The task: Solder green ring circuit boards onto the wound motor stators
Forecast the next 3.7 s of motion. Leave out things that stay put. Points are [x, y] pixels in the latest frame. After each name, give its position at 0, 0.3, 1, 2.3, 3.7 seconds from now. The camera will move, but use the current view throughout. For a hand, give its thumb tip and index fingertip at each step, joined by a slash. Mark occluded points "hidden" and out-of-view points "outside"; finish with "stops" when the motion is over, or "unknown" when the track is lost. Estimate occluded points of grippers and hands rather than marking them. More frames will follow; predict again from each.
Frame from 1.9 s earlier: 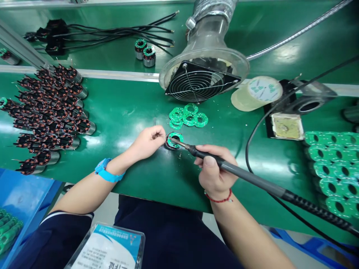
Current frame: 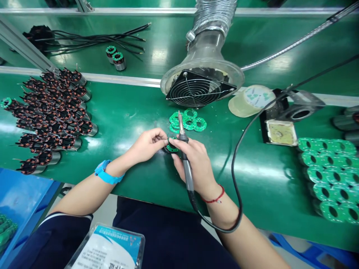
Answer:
soldering iron: [186, 163] [197, 166] [224, 172] [187, 156] [222, 178]
left hand: [169, 142]/[165, 143] [164, 140]/[163, 142] [163, 141]/[162, 142] [166, 144]/[165, 146] [161, 140]/[161, 142]
right hand: [174, 154]/[170, 140] [180, 153]/[179, 138] [197, 162]/[192, 152] [170, 152]/[174, 134] [195, 163]/[192, 153]

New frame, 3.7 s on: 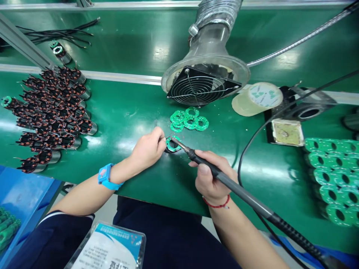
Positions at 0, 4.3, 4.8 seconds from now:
soldering iron: [224, 179] hidden [194, 139]
wound motor stator: [172, 146] [124, 63] [124, 63]
green ring circuit board: [173, 144] [121, 54] [121, 54]
wound motor stator: hidden [89, 133] [149, 139]
left hand: [161, 139]/[162, 141] [99, 141]/[95, 135] [143, 146]/[137, 130]

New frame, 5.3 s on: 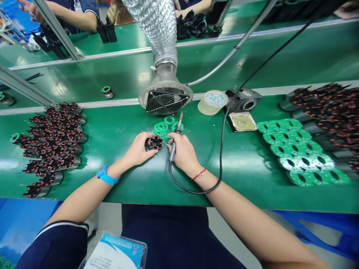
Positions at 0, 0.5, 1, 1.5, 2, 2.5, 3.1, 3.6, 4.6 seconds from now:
soldering iron: [174, 146] [168, 161] [209, 162] [210, 164] [211, 164] [205, 176] [206, 175] [206, 176] [188, 157]
left hand: [156, 150]/[155, 138] [151, 151]/[153, 140] [158, 152]/[157, 139] [158, 151]/[158, 140] [159, 152]/[158, 141] [159, 154]/[159, 142] [159, 154]/[159, 142] [160, 154]/[158, 142] [160, 159]/[154, 136]
right hand: [171, 146]/[166, 137] [163, 155]/[158, 148] [192, 155]/[189, 148] [188, 157]/[184, 153] [189, 157]/[185, 153] [184, 163]/[181, 160] [185, 164]/[181, 158] [186, 163]/[181, 159] [171, 144]/[176, 136]

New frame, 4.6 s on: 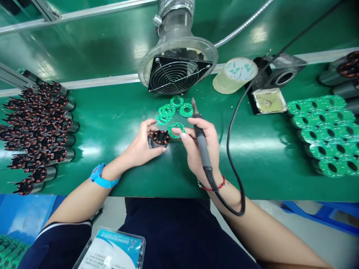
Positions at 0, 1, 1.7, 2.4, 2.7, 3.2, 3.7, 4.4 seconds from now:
soldering iron: [203, 148] [189, 149] [171, 136] [182, 144] [182, 142] [184, 142] [173, 139] [176, 151]
wound motor stator: [159, 139] [166, 143] [162, 135] [164, 137] [161, 141] [162, 135] [160, 137] [157, 139]
green ring circuit board: [176, 132] [179, 146] [166, 132] [165, 134] [162, 138] [162, 133] [162, 134] [160, 136]
left hand: [164, 149]/[157, 123] [158, 146]/[158, 144] [157, 139]/[161, 132] [171, 139]/[170, 128] [165, 142]/[171, 133] [167, 141]/[169, 125] [151, 138]/[149, 138] [154, 134]/[152, 137]
right hand: [180, 132]/[187, 122] [171, 152]/[176, 131] [158, 136]/[155, 120] [173, 140]/[169, 123] [172, 139]/[174, 124] [171, 139]/[172, 125] [157, 142]/[159, 124] [163, 142]/[158, 131]

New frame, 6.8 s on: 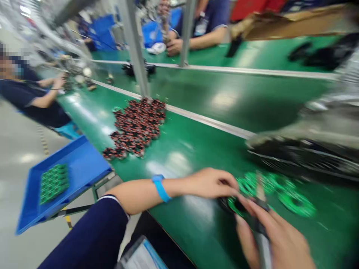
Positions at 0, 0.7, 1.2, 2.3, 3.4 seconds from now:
soldering iron: [261, 235] outside outside [269, 238] outside
wound motor stator: [231, 203] [237, 208] [236, 208] [242, 208] [238, 207]
green ring circuit board: [237, 205] [241, 208] [240, 207] [246, 208] [242, 207]
left hand: [238, 197]/[236, 196] [233, 195]/[231, 194] [232, 194]/[228, 194] [231, 198]/[230, 200] [225, 193]/[226, 195]
right hand: [233, 211]/[237, 196] outside/[288, 244] [296, 260]/[281, 240] [236, 215]/[255, 196] [304, 263]/[285, 238]

